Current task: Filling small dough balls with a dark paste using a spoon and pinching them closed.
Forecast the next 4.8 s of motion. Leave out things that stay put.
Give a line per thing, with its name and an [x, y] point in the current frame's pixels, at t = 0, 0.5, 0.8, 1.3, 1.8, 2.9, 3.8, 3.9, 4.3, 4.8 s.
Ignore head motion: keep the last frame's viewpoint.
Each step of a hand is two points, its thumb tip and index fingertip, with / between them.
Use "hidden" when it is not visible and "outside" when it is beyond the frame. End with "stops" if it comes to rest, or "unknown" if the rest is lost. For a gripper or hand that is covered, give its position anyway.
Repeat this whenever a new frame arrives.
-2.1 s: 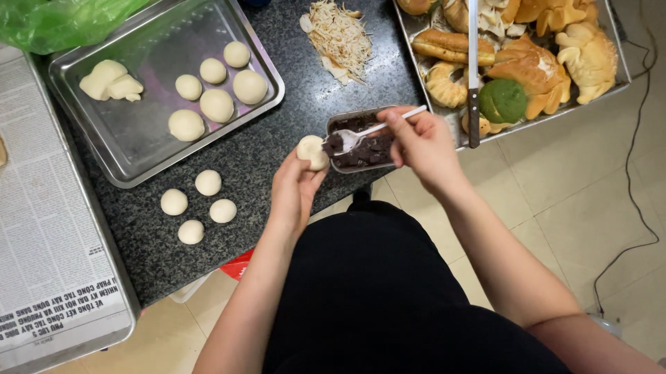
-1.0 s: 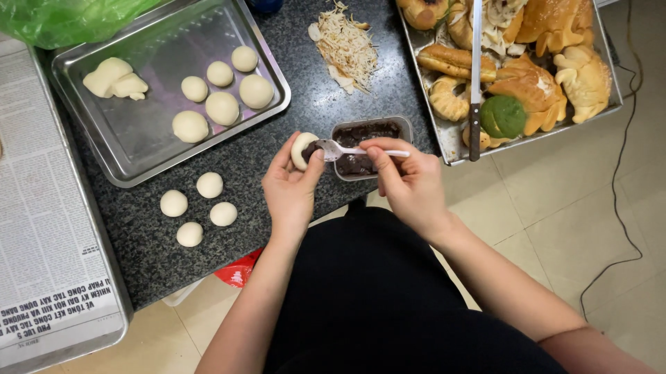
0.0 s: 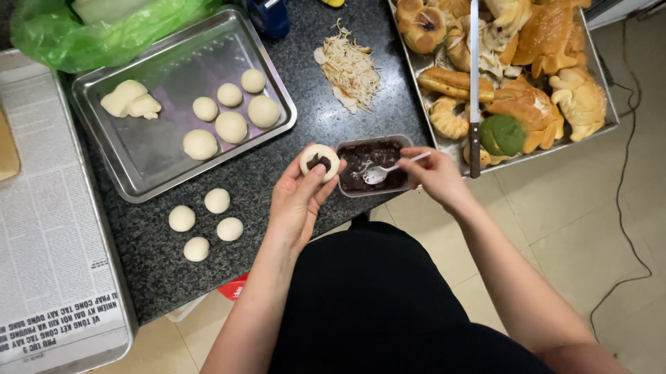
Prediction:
white plastic spoon: [395, 167] [402, 145] [400, 139] stops
small dough ball: [319, 163] [324, 164] [323, 170] [325, 172] [326, 184] [321, 193] [325, 202] [327, 204] [324, 201] [317, 187]
left hand: [320, 167]/[319, 145] [305, 158]/[322, 143] [312, 164]/[324, 150] [318, 169]/[322, 149] [319, 185]/[327, 164] [326, 195]/[324, 162] [333, 213]/[311, 161] [337, 218]/[311, 161] [308, 168]/[307, 154] [289, 166]/[325, 161]
right hand: [407, 159]/[403, 155] [400, 150]/[424, 116] [340, 184]/[345, 167] [339, 179]/[340, 165] [352, 194]/[341, 158] [340, 200]/[331, 178] [338, 210]/[337, 200] [339, 212]/[341, 202] [335, 209]/[330, 194] [328, 197]/[336, 186]

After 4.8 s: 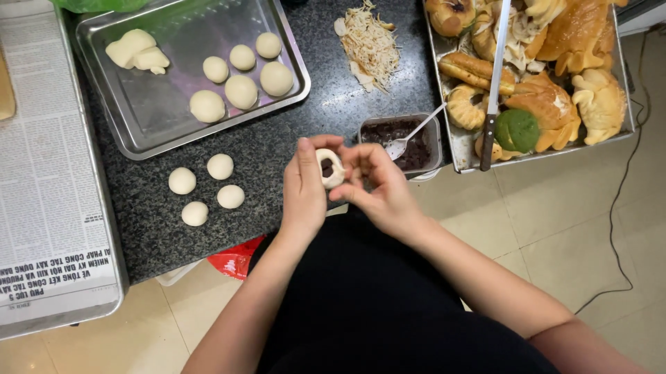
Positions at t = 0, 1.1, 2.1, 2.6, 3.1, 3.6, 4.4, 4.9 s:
small dough ball: [329, 168] [321, 188] [319, 177] [321, 179] [317, 182] [306, 163] [254, 149] [254, 149]
left hand: [303, 142]/[339, 142] [304, 136]/[344, 170] [292, 134]/[337, 155] [282, 128]/[347, 161] [301, 144]/[329, 191] [321, 164]/[311, 155] [239, 106]/[206, 78] [224, 81]/[221, 61]
right hand: [339, 180]/[347, 170] [328, 184]/[328, 177] [327, 178]/[328, 169] [328, 180]/[334, 172] [326, 184]/[334, 177] [324, 185]/[333, 152] [368, 184]/[380, 184] [363, 184]/[360, 167]

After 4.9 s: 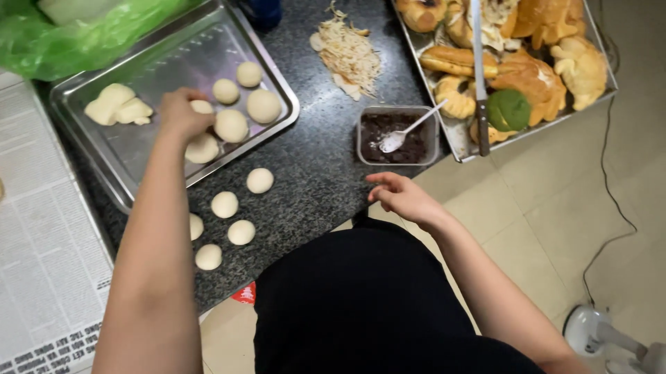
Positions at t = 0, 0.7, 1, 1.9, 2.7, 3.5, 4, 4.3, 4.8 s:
white plastic spoon: [412, 127] [413, 120] [421, 120] [449, 114] [428, 126] [404, 140] [415, 135] [413, 143] [436, 132]
small dough ball: [201, 109] hidden hidden [335, 177] [334, 174] [335, 177] [362, 162] [363, 160] [349, 163]
left hand: [214, 119]/[206, 100] [342, 157]/[330, 133] [353, 154]/[332, 125] [328, 173]/[321, 153] [327, 186]/[320, 170] [335, 178]/[325, 171] [330, 153]/[348, 154] [361, 158]/[352, 147] [346, 162]/[333, 149]
right hand: [377, 193]/[369, 177] [432, 100]/[443, 90] [433, 107]/[431, 107] [456, 108]/[448, 107] [435, 120]/[429, 119] [410, 133]/[403, 134] [430, 125]/[419, 125] [423, 137]/[412, 136] [441, 134]/[434, 127]

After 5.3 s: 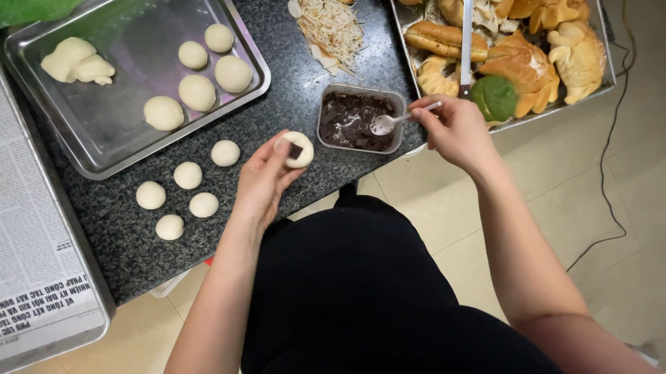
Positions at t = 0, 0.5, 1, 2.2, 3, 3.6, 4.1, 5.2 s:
white plastic spoon: [404, 116] [388, 128] [374, 135] [357, 131] [366, 124] [377, 128] [384, 130] [386, 137]
small dough ball: [296, 150] [291, 149] [320, 162] [312, 150] [293, 145] [301, 149] [312, 160] [319, 171]
plastic tub of dark paste: [361, 119] [358, 123] [350, 129] stops
left hand: [281, 142]/[289, 133] [282, 144]/[286, 133] [296, 143]/[322, 150] [296, 154]/[307, 137] [301, 150]/[286, 129] [299, 154]/[296, 131] [308, 167]/[305, 139] [324, 179]/[312, 129]
right hand: [418, 111]/[414, 108] [401, 121]/[396, 121] [386, 130]/[380, 130] [377, 127]/[368, 125] [385, 132]/[377, 123] [389, 126]/[385, 122] [368, 142]/[363, 116] [330, 183]/[329, 171]

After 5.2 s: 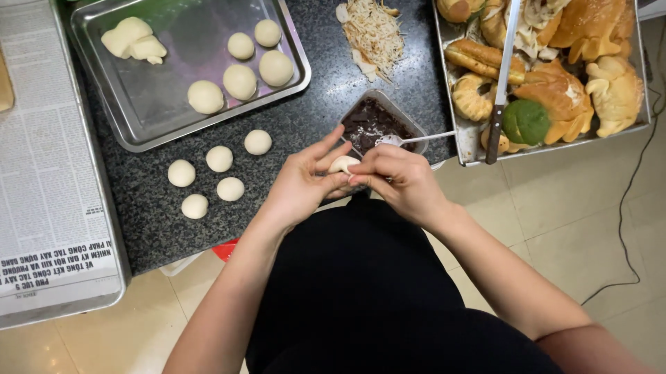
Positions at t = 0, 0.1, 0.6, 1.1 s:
left hand: [348, 176]/[341, 125] [347, 177]/[345, 131] [336, 165]/[305, 114] [323, 144]/[350, 135]
right hand: [355, 180]/[355, 168] [353, 183]/[355, 172] [359, 161]/[361, 157] [359, 167]/[353, 152]

